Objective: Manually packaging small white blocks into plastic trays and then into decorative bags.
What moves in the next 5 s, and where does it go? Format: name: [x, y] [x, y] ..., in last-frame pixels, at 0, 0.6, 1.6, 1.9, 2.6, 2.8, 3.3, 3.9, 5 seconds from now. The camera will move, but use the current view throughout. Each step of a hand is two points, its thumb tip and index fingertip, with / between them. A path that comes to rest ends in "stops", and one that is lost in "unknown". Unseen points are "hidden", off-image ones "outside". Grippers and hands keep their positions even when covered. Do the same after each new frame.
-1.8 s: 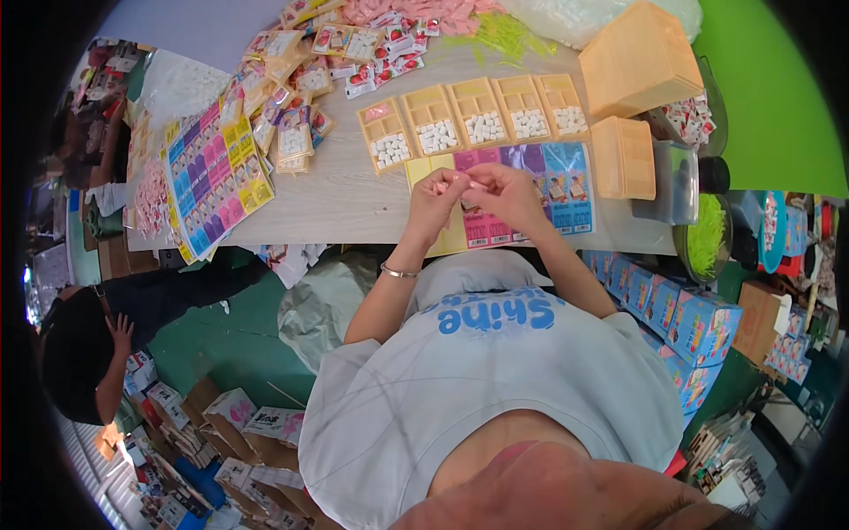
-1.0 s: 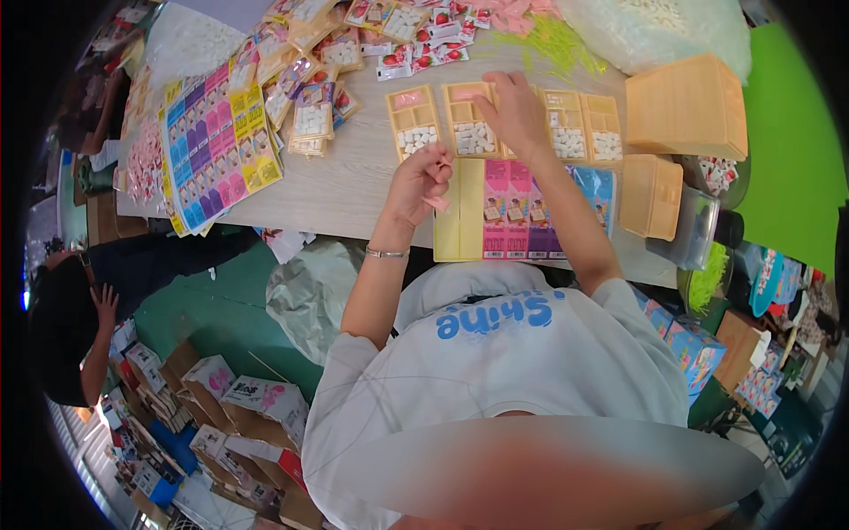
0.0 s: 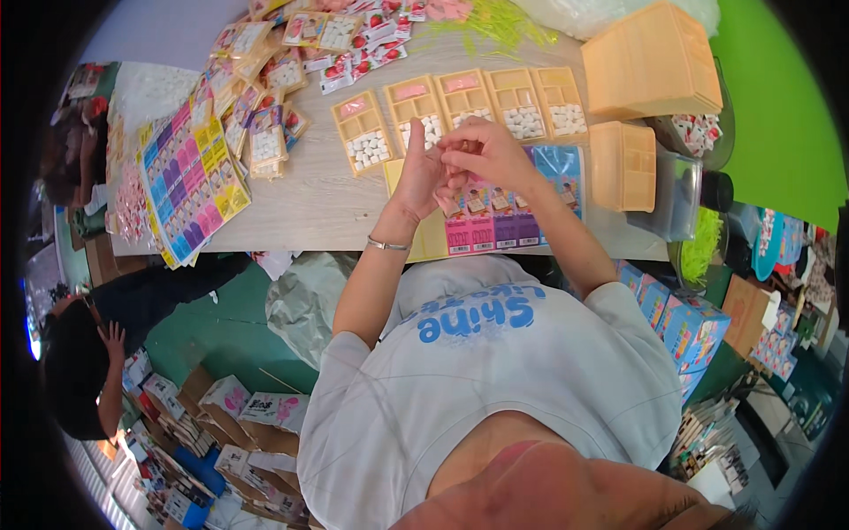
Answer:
small pink packet: [444, 154] [511, 79] [511, 79] [511, 79] [511, 79] [511, 79] [511, 79] [511, 79] hidden
small pink packet: [444, 200] [541, 76] [556, 75] stops
strawberry print sachet: hidden hidden hidden hidden [405, 51] [419, 88] stops
strawberry print sachet: hidden hidden hidden hidden [469, 65] [462, 81] stops
left hand: [406, 116]/[469, 142] [421, 104]/[466, 124] [507, 122]/[490, 84] [487, 89]/[468, 53] [396, 54]/[396, 48] [414, 82]/[413, 80] [438, 113]/[428, 88] [389, 121]/[371, 90] [375, 130]/[334, 97]
right hand: [450, 157]/[447, 147] [517, 74]/[518, 74] [557, 70]/[568, 66] [489, 24]/[488, 16] [481, 62]/[476, 58] [483, 81]/[475, 78] [445, 42]/[431, 37] [524, 66]/[524, 63] [384, 89]/[386, 88]

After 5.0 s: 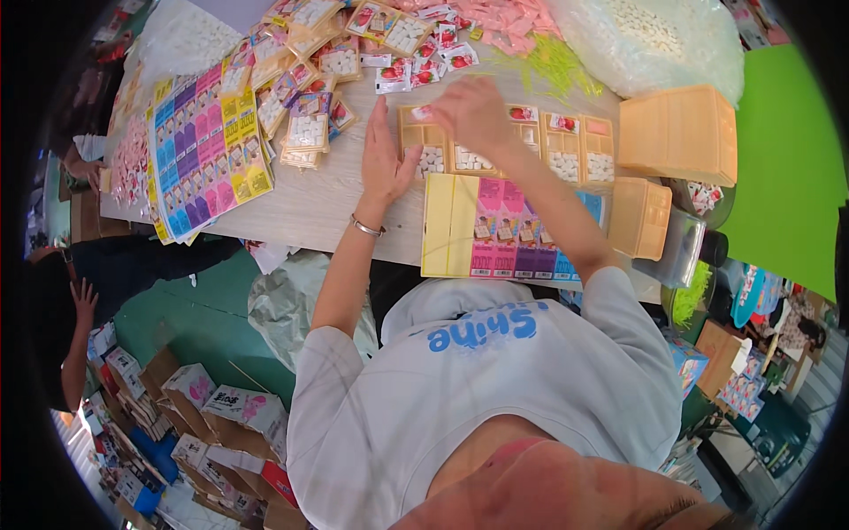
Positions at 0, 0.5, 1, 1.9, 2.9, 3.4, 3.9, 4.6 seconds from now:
strawberry print sachet: hidden hidden [470, 56] hidden [598, 124] stops
left hand: [426, 143]/[389, 99] [432, 146]/[424, 109] [444, 152]/[431, 113] [485, 144]/[481, 103] [450, 13]/outside outside [667, 329]/[695, 306] [570, 515]/[575, 506]
right hand: [440, 104]/[441, 103] [476, 57]/[472, 55] [472, 60]/[471, 51] [589, 125]/[588, 117] [357, 487]/[316, 461] outside/[342, 517] [541, 271]/[542, 257] [784, 128]/[758, 118]

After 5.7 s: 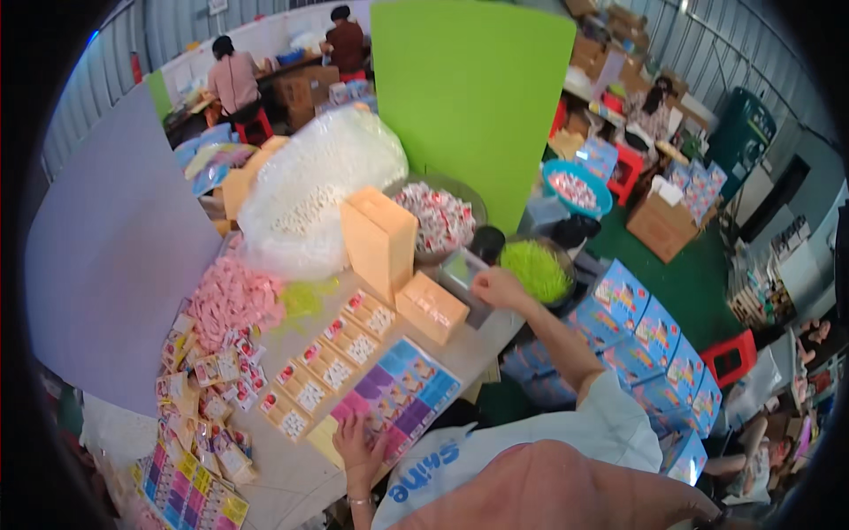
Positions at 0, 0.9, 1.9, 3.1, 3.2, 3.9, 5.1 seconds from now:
clear plastic lid: [464, 272] [463, 271] [357, 375] [275, 425] stops
clear plastic lid: hidden hidden hidden [382, 358] [381, 358] [296, 386] [298, 398]
left hand: [382, 435]/[360, 410] [296, 444]/[325, 413] [348, 412]/[349, 388] [290, 410]/[260, 418] [288, 412]/[260, 418] [301, 398]/[276, 394] [316, 397]/[293, 379]
right hand: [477, 287]/[478, 288] [482, 281]/[485, 272] [433, 335]/[434, 341] [369, 359]/[363, 363] [365, 359]/[359, 363] [309, 383]/[304, 364] [472, 289]/[474, 289]

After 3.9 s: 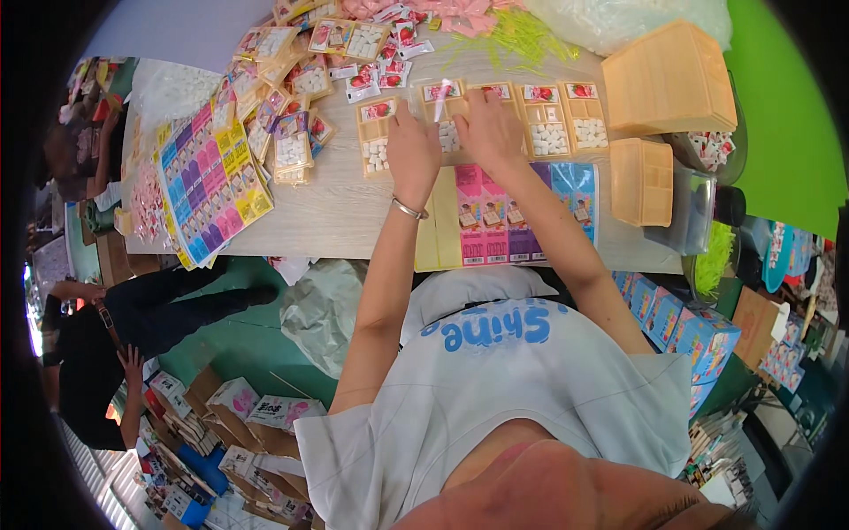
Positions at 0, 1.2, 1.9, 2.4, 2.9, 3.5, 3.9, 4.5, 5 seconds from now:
beige tray of white blocks: [444, 117] [431, 124] [424, 124] stops
beige tray of white blocks: [495, 115] [495, 115] [486, 117] [486, 119] [484, 111] [466, 115] stops
clear plastic lid: [444, 113] [432, 124] [424, 124] stops
clear plastic lid: hidden [695, 200] [701, 195] [488, 120] [484, 111] [466, 115] stops
left hand: [433, 125]/[407, 102] [450, 135]/[441, 99] [504, 140]/[497, 101] [458, 138]/[449, 107] [499, 130]/[486, 91] [501, 140]/[489, 97] [510, 139]/[505, 102] [634, 226]/[640, 196] [620, 221]/[628, 202]
right hand: [459, 118]/[471, 96] [684, 215]/[682, 214] [678, 203]/[671, 203] [514, 117]/[518, 121] [634, 192]/[639, 183] [684, 217]/[682, 217] [690, 217]/[691, 216] [674, 224]/[681, 210] [674, 210]/[682, 201]

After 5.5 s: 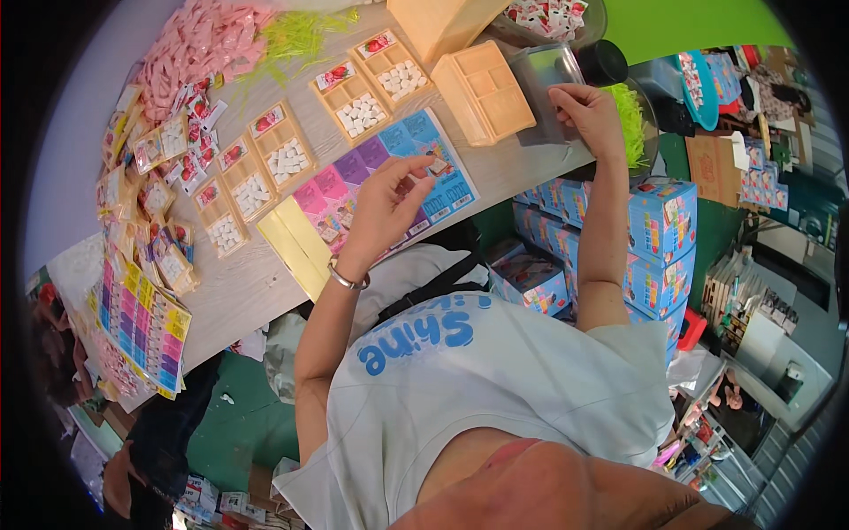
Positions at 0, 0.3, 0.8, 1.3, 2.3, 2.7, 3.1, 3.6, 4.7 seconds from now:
beige tray of white blocks: [350, 101] [350, 101] [350, 101] [350, 101] [315, 115] stops
beige tray of white blocks: [391, 68] [391, 68] [391, 68] [391, 68] [391, 68] [391, 68] [375, 74] [361, 88] [367, 90]
clear plastic lid: [552, 79] [550, 80] [540, 82] [340, 102] [315, 114] stops
clear plastic lid: hidden hidden hidden hidden [552, 80] [551, 73] [653, 85] [372, 84] [370, 92]
left hand: [432, 183]/[433, 164] [417, 183]/[417, 165] [417, 161]/[411, 134] [337, 109]/[292, 85] [359, 125]/[337, 89] [388, 107]/[374, 76] [420, 89]/[394, 53] [359, 94]/[341, 81] [396, 119]/[372, 84]
right hand: [551, 91]/[548, 91] [552, 91]/[547, 90] [542, 106]/[540, 112] [367, 90]/[381, 81] [546, 106]/[548, 103] [553, 96]/[555, 97] [619, 114]/[608, 112] [397, 67]/[392, 79] [407, 156]/[402, 147]

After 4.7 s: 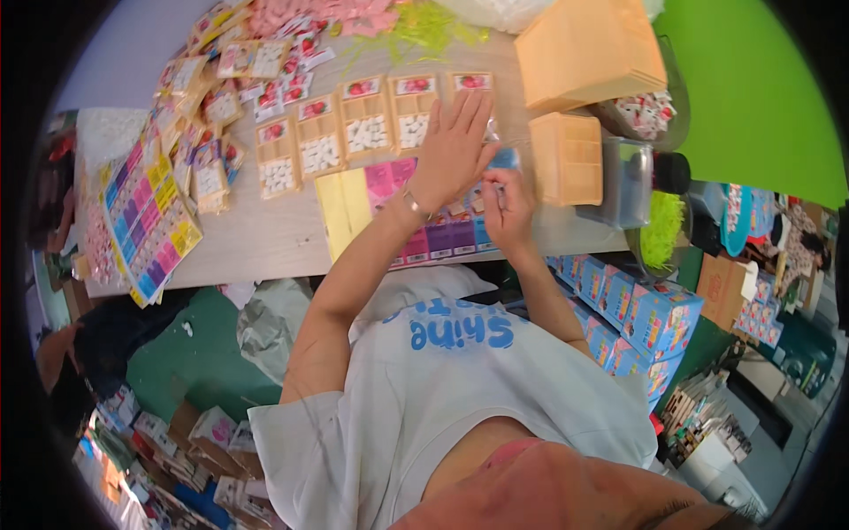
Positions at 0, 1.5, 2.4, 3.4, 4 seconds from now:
beige tray of white blocks: [276, 158] [276, 158] [276, 158] [276, 158] [290, 184]
strawberry print sachet: [272, 131] [272, 131] [272, 131] [272, 131] [266, 155]
clear plastic lid: [276, 158] [276, 158] [276, 158] [276, 158] [290, 184]
pink label sticker: [387, 209] [394, 321] [282, 148] [287, 143] [289, 173]
left hand: [487, 147]/[481, 106] [355, 194]/[335, 192] [261, 162]/[267, 165] [280, 151]/[266, 164] [276, 190]/[276, 170]
right hand: [484, 184]/[484, 174] [423, 311]/[425, 306] [303, 150]/[306, 131] [296, 135]/[310, 129] [310, 156]/[302, 151]

